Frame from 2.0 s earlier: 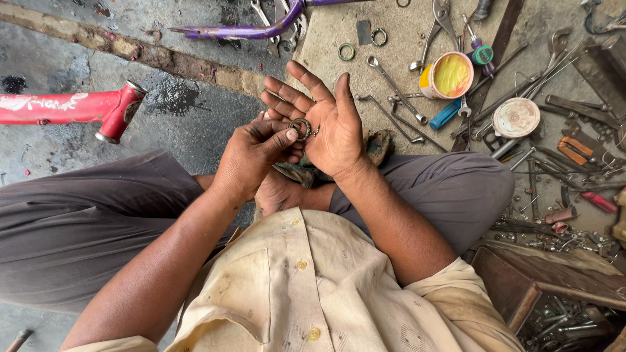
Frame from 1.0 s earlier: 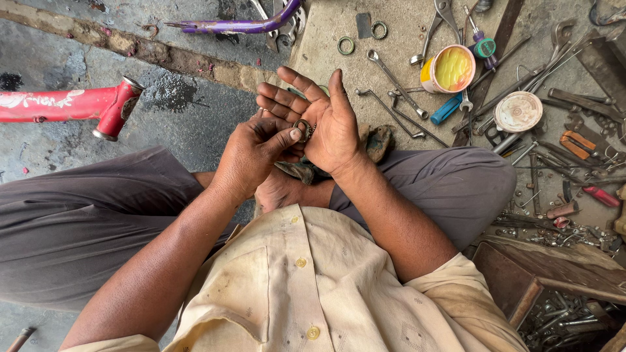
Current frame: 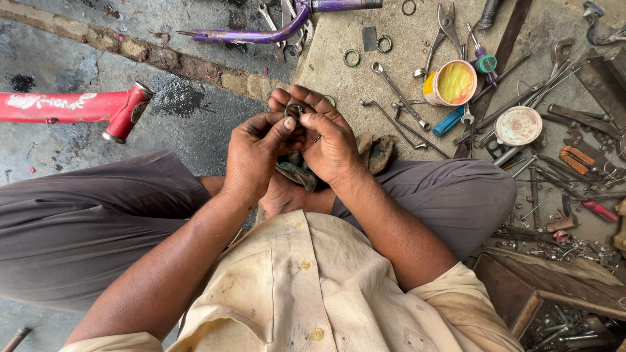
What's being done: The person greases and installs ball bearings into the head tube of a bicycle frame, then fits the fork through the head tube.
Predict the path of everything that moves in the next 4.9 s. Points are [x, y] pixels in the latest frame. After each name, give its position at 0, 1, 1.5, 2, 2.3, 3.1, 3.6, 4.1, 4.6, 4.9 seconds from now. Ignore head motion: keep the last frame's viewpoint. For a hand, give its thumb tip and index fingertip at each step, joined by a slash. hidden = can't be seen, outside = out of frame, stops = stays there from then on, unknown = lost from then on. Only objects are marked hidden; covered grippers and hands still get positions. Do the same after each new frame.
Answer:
metal bearing race ring: [294, 113] [296, 116] [294, 119] [295, 120] [297, 121] [293, 122] [294, 123] [298, 125] [308, 146] [306, 145]
left hand: [291, 121]/[294, 123] [291, 122]/[296, 124] [290, 121]/[295, 128] [289, 122]/[296, 127] [291, 124]/[297, 128] [284, 121]/[293, 128] [289, 124]/[296, 133] [290, 123]/[297, 131] [305, 152]/[305, 149] [306, 148]/[303, 150]
right hand: [305, 119]/[293, 90] [315, 101]/[290, 90] [317, 103]/[286, 97] [313, 104]/[285, 98] [309, 105]/[289, 88] [312, 107]/[295, 83] [307, 114]/[289, 86] [313, 106]/[294, 83] [348, 86]/[291, 78] [345, 87]/[285, 81]

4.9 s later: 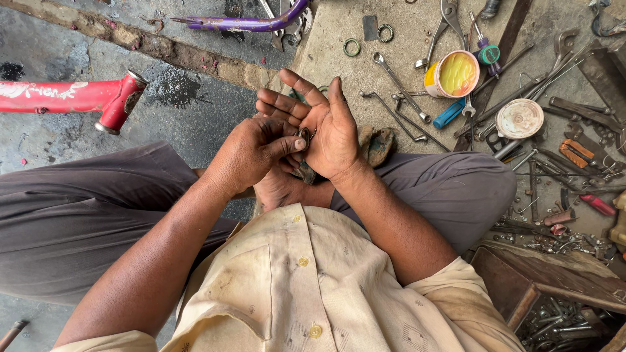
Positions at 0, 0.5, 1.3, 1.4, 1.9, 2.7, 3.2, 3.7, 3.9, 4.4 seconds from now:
metal bearing race ring: [303, 139] [305, 138] [286, 110] [286, 110] [284, 109] [294, 113] [332, 119] [334, 120] [330, 115] [339, 94]
dirty green and brown rag: [336, 158] [336, 158] [336, 158] [336, 158] [336, 158] [336, 158] [336, 158] [336, 158] [336, 158] [324, 157]
left hand: [303, 142]/[300, 144] [301, 139]/[301, 139] [274, 111]/[286, 113] [275, 111]/[287, 112] [271, 109]/[287, 112] [274, 107]/[290, 112] [313, 117]/[324, 119] [315, 115]/[328, 121] [311, 105]/[320, 112] [337, 82]/[330, 85]
right hand: [343, 80]/[281, 73] [328, 80]/[269, 83] [301, 103]/[290, 73] [301, 102]/[289, 73] [308, 98]/[291, 76] [335, 83]/[320, 68] [339, 127]/[340, 101] [333, 123]/[328, 99] [372, 112]/[366, 90] [318, 171]/[317, 170]

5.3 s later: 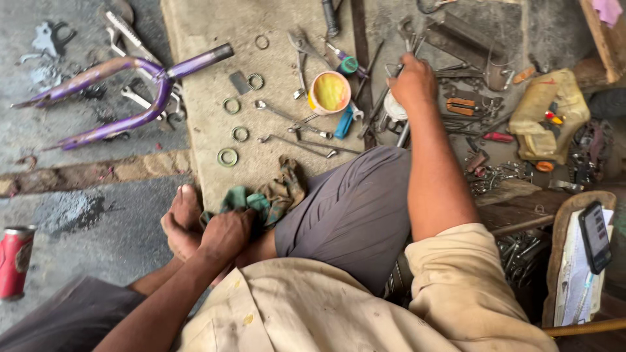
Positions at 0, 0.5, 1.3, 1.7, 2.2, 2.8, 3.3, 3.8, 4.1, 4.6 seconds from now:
round white tub lid: [398, 105] [398, 77] [317, 104] [312, 85] [375, 30] [396, 28] stops
yellow and white grease tub: [329, 93] [329, 93] [318, 106] [313, 89] [370, 39] [390, 34] stops
small dark blue bottle: [345, 69] [345, 69] [345, 69] [345, 69] [345, 69] [274, 144] [242, 176] [244, 174] stops
green bottle cap: [349, 65] [349, 65] [349, 65] [349, 65] [349, 65] [287, 132] [256, 181] [256, 182] [309, 107] [295, 121]
left hand: [246, 222]/[247, 221] [245, 225]/[243, 219] [254, 224]/[253, 212] [254, 223]/[249, 213] [249, 222]/[246, 210] [243, 167]/[245, 152] [228, 159]/[240, 172] [229, 156]/[241, 169] [227, 154]/[244, 159] [231, 152]/[237, 156]
right hand: [385, 85]/[401, 62] [381, 96]/[406, 58] [313, 122]/[320, 72] [314, 108]/[323, 58] [364, 46]/[376, 7] [280, 145]/[293, 137] [254, 184]/[242, 168] [267, 177]/[250, 159] [321, 102]/[311, 88] [267, 161]/[260, 159]

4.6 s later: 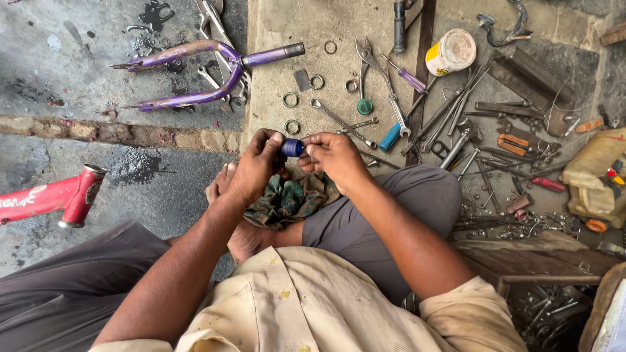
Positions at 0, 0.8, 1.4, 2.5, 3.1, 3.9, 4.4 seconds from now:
metal bearing race ring: [292, 126] [292, 126] [292, 126] [292, 126] [299, 127] [309, 128] [295, 129]
small dark blue bottle: [291, 148] [290, 151] [306, 151] [355, 71] stops
small steel ball bearings: hidden hidden hidden [368, 101] [355, 108] [326, 124] [312, 127]
left hand: [279, 132]/[283, 138] [290, 150]/[280, 145] [302, 166]/[300, 144] [267, 115]/[253, 101] [298, 131]/[279, 121] [304, 129]/[303, 121] [280, 130]/[288, 123]
right hand: [308, 148]/[303, 145] [304, 146]/[301, 145] [312, 146]/[313, 141] [370, 91]/[363, 93] [354, 96]/[347, 99] [331, 111]/[320, 115] [319, 124]/[304, 120]

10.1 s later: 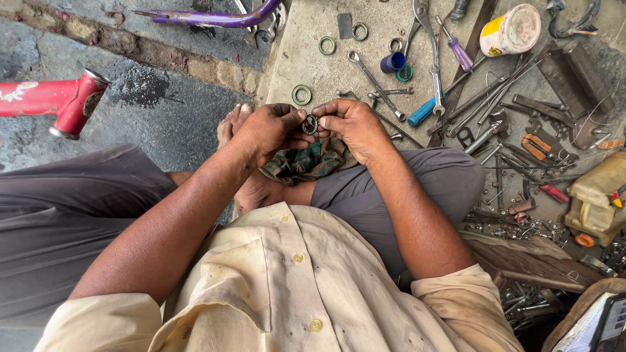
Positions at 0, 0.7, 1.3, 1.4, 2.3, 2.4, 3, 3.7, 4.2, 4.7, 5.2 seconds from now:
small steel ball bearings: hidden hidden hidden hidden [365, 93] [385, 83] [365, 94] [339, 108] hidden hidden hidden
right hand: [322, 121]/[316, 114] [321, 117]/[317, 112] [323, 120]/[316, 113] [321, 123]/[315, 113] [374, 90]/[366, 77] [392, 83]/[387, 69] [422, 70]/[423, 64] [348, 104]/[337, 97] [328, 119]/[320, 109] [323, 120]/[318, 109] [323, 120]/[317, 112]

